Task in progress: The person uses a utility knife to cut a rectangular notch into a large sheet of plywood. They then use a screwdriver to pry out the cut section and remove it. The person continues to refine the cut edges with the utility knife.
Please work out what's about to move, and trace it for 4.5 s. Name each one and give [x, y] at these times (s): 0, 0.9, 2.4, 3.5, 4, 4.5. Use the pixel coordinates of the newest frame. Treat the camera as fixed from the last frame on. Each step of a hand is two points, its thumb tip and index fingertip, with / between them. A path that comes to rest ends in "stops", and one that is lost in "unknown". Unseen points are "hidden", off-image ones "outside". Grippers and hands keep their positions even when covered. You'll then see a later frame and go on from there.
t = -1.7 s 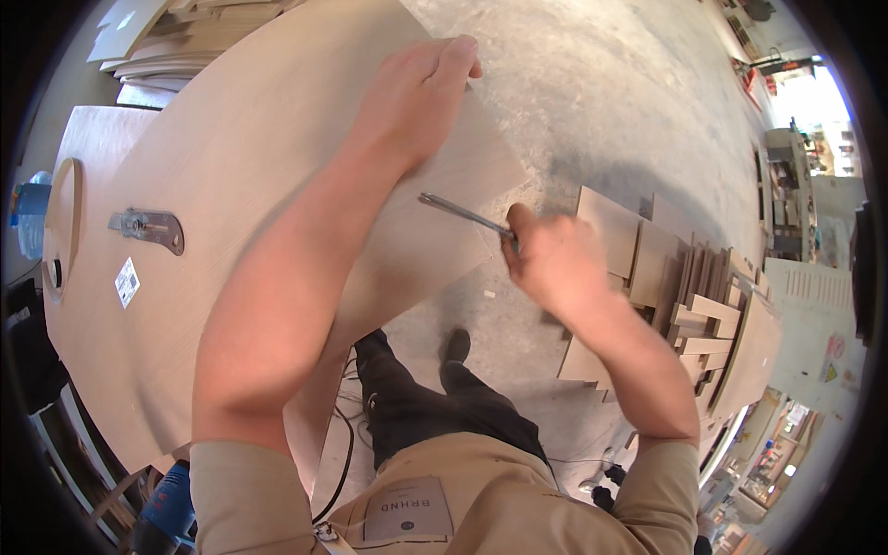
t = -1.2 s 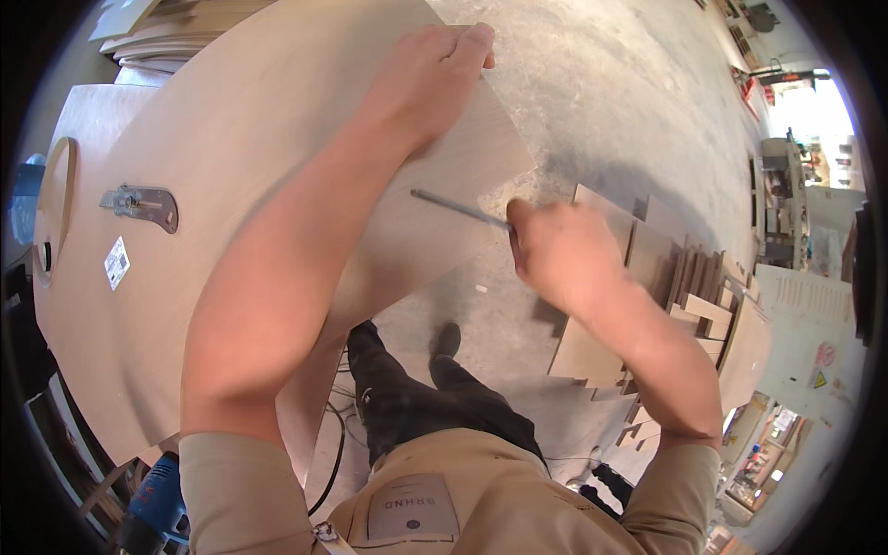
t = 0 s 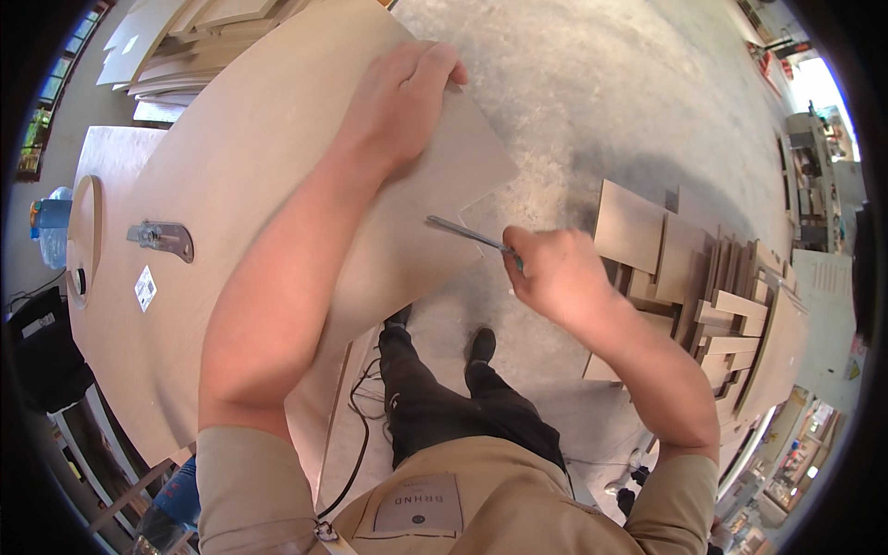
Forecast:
screwdriver with yellow, green and black handle: [499, 247] [568, 299] [177, 348] [175, 367] stops
metal utility knife: [162, 237] [162, 237] [170, 208] [520, 253] [525, 234] [542, 201]
left hand: [435, 52]/[450, 83] [450, 70]/[447, 83] [218, 367]/[186, 364] [391, 54]/[361, 34] stops
right hand: [509, 247]/[517, 245] [537, 316]/[552, 315] [219, 203]/[222, 178] [555, 256]/[549, 233] [557, 251]/[554, 221] [560, 234]/[571, 208]

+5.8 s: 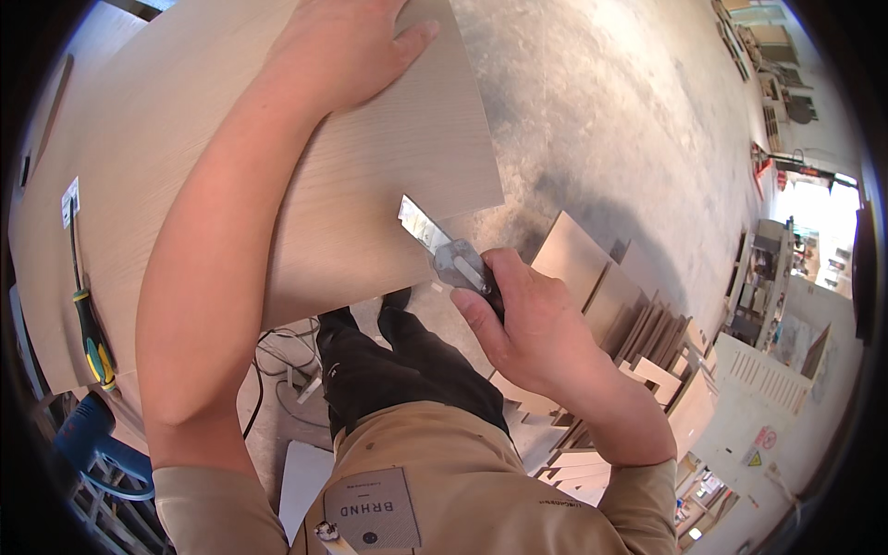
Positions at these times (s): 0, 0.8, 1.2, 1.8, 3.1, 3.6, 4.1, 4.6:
metal utility knife: [458, 264] [457, 269] [457, 274] [457, 274] [436, 270] [441, 267] [423, 273] [513, 322]
lit cigarette: [334, 541] [334, 541] [334, 541] [334, 541] [334, 541] [334, 541] [161, 412] hidden
left hand: [412, 24]/outside [417, 25]/outside [444, 90]/[457, 25] [363, 216]/[466, 90] [393, 209]/[466, 99] [402, 207]/[480, 108] unknown
right hand: [462, 298]/[484, 277] [450, 302]/[481, 289] [452, 306]/[479, 290] [446, 304]/[478, 295] [432, 303]/[465, 302] [434, 304]/[464, 298] [416, 305]/[440, 302] [493, 356]/[505, 348]

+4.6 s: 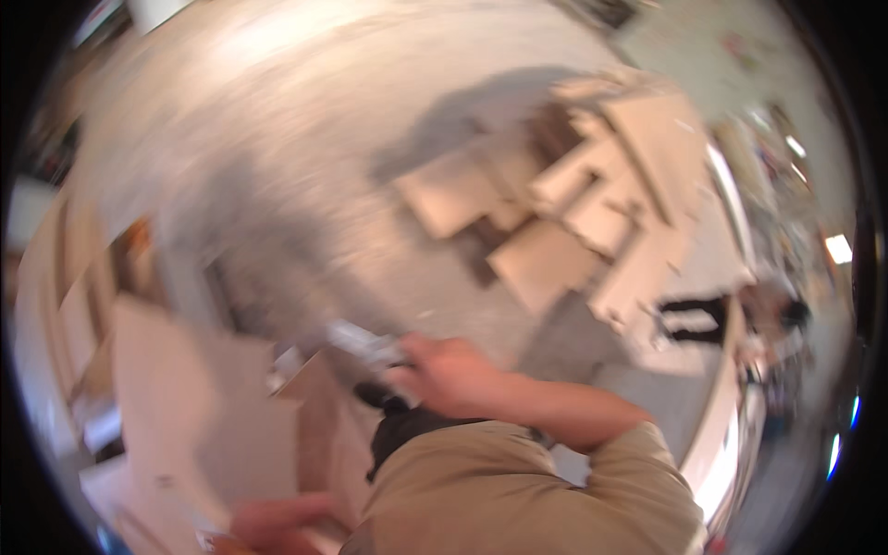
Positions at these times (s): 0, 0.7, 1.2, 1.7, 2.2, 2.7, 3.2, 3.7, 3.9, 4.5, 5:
metal utility knife: [377, 348] [478, 321] [459, 335] [373, 363] [315, 401] [313, 398] [312, 398] [309, 384] [309, 389] [306, 386] [309, 377]
left hand: outside/[187, 535] [176, 203]/[188, 187] outside outside unknown
right hand: [390, 379]/[401, 358] [481, 339]/[491, 336] [465, 355]/[475, 342] [384, 385]/[391, 363] [339, 419]/[336, 393] [336, 414]/[328, 385] [334, 415]/[322, 383] [329, 404]/[321, 377] [329, 406]/[319, 377] [325, 402]/[317, 376] [324, 395]/[317, 365]

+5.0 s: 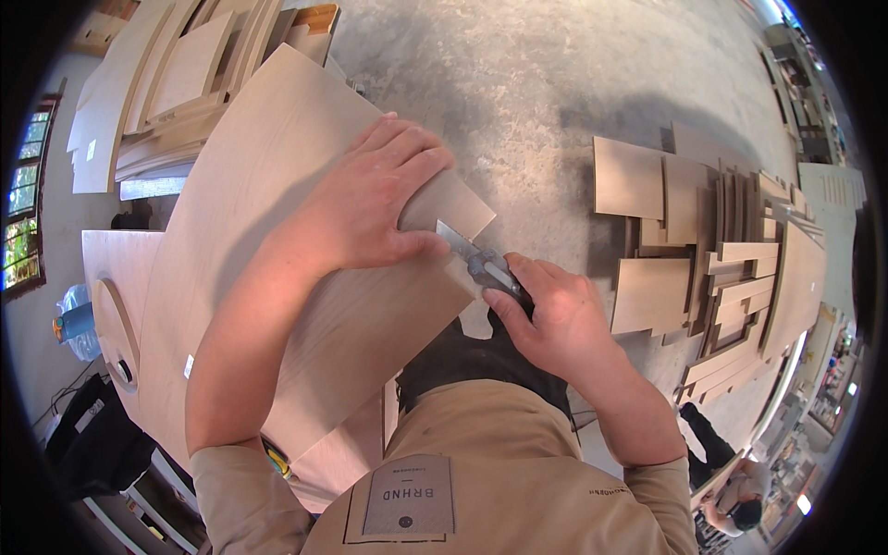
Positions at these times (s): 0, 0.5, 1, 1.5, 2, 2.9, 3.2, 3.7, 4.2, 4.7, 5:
metal utility knife: [488, 268] [500, 251] [556, 207] [545, 244] [503, 264] [508, 250] [502, 256] [507, 247] [502, 254] stops
left hand: [432, 241]/[443, 162] [445, 223]/[441, 165] [456, 193]/[432, 157] [475, 206]/[440, 181] [457, 248]/[461, 182] [456, 232]/[460, 184] [454, 236]/[457, 185] [460, 226]/[457, 186] [458, 230]/[455, 187] [454, 239]/[456, 185] [456, 239]/[455, 186]
right hand: [494, 297]/[507, 262] [505, 283]/[520, 249] [553, 234]/[567, 227] [538, 270]/[551, 258] [506, 293]/[522, 265] [512, 280]/[528, 255] [509, 285]/[526, 262] [512, 278]/[527, 250] [508, 283]/[523, 256] stops

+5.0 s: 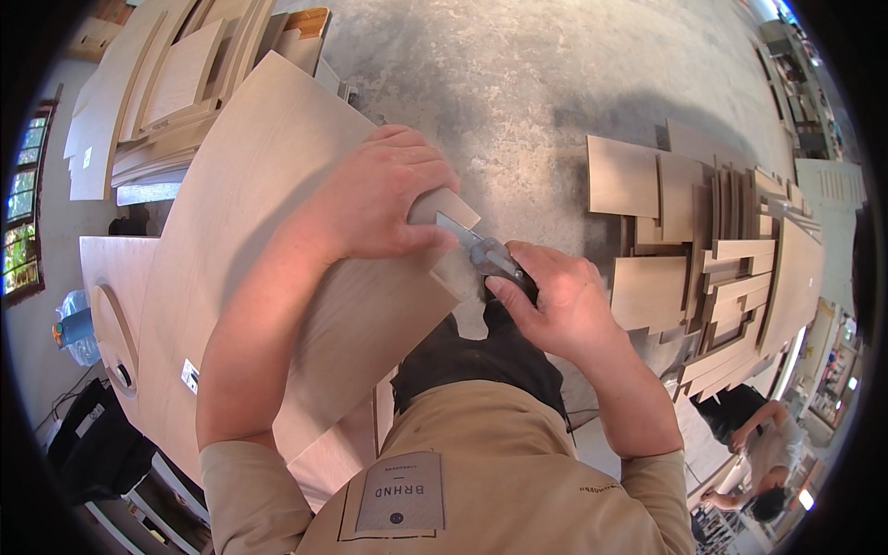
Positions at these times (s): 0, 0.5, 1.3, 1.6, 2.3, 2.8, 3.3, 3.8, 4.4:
metal utility knife: [490, 257] [493, 251] [586, 233] [541, 249] [515, 238] [497, 270] [491, 259] stops
left hand: [445, 242]/[443, 189] [447, 235]/[445, 190] [470, 218]/[436, 189] [454, 143]/[434, 157] [427, 112]/[413, 127] [442, 130]/[425, 139] [436, 245]/[443, 186] [441, 238]/[443, 189] [444, 234]/[441, 190]
right hand: [495, 285]/[511, 261] [498, 280]/[510, 252] [562, 245]/[571, 240] [524, 267]/[536, 253] [508, 254]/[525, 247] [490, 287]/[514, 281] [483, 279]/[518, 270] stops

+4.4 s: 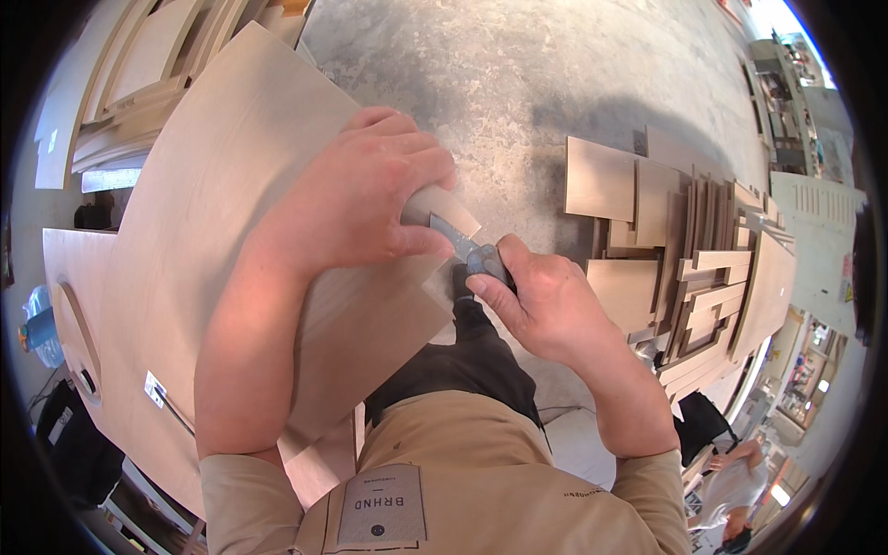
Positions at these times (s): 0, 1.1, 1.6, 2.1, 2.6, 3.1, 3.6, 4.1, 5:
metal utility knife: [484, 262] [558, 224] [533, 247] [621, 278] [482, 254] [450, 217] [429, 241] [486, 198] [485, 151]
left hand: [433, 239]/[434, 190] [458, 227]/[432, 196] [520, 198]/[466, 196] [565, 278]/[547, 276] [381, 117]/[378, 112] [377, 113]/[366, 113] [379, 118]/[370, 117] [419, 185]/[412, 163] [456, 368]/[455, 352]
right hand: [472, 283]/[507, 273] [535, 242]/[535, 227] [524, 273]/[538, 236] [598, 283]/[619, 245] [477, 262]/[476, 260] [442, 235]/[447, 226] [436, 247]/[437, 237] [476, 214]/[473, 204] [483, 181]/[481, 184]

